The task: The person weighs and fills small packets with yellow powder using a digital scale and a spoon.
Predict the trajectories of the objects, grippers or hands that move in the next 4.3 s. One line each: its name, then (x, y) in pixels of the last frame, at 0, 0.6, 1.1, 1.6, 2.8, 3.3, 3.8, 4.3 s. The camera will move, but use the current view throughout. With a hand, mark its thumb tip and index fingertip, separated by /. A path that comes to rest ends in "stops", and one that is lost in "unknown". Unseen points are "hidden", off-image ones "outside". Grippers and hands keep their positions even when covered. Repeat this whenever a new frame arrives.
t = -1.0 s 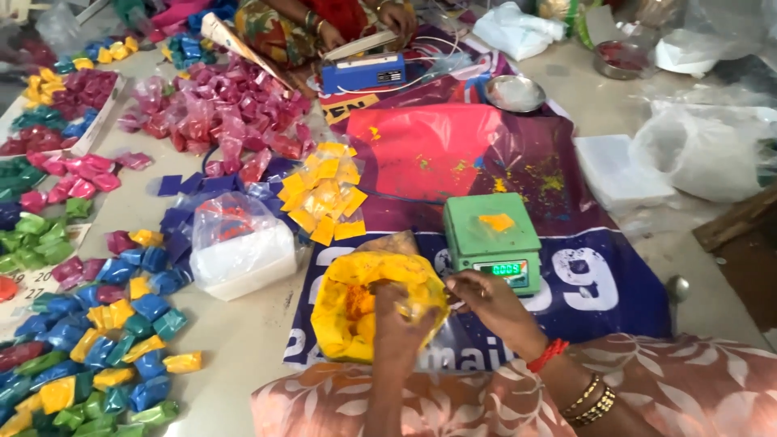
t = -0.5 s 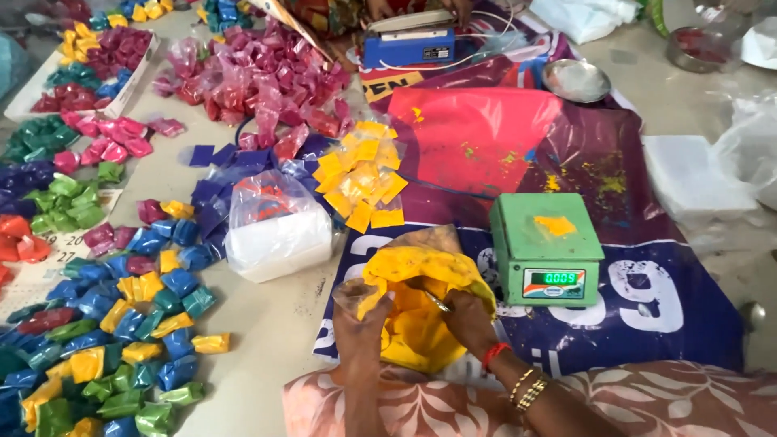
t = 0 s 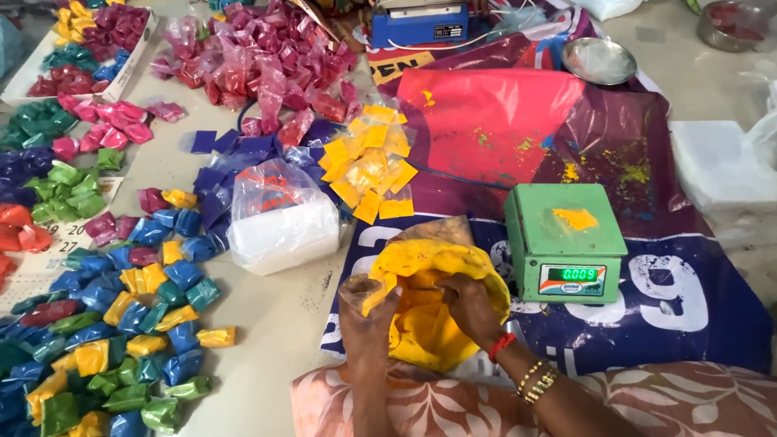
small metal spoon: (443, 294) (441, 292) (464, 260) (439, 279) (451, 278) (548, 269) (612, 251) (620, 247)
small clear plastic packet: (358, 293) (381, 295) (400, 294) (417, 290) (422, 292) (409, 292) stops
left hand: (397, 291)/(370, 280) (410, 299)/(377, 282) (424, 301)/(382, 271) (436, 304)/(399, 271) (435, 304)/(398, 270) (433, 306)/(397, 272) stops
right hand: (447, 291)/(438, 283) (470, 289)/(463, 284) (509, 257)/(498, 252) (466, 275)/(457, 268) (491, 275)/(480, 267) (602, 289)/(592, 279) (644, 273)/(637, 262) (653, 282)/(646, 271)

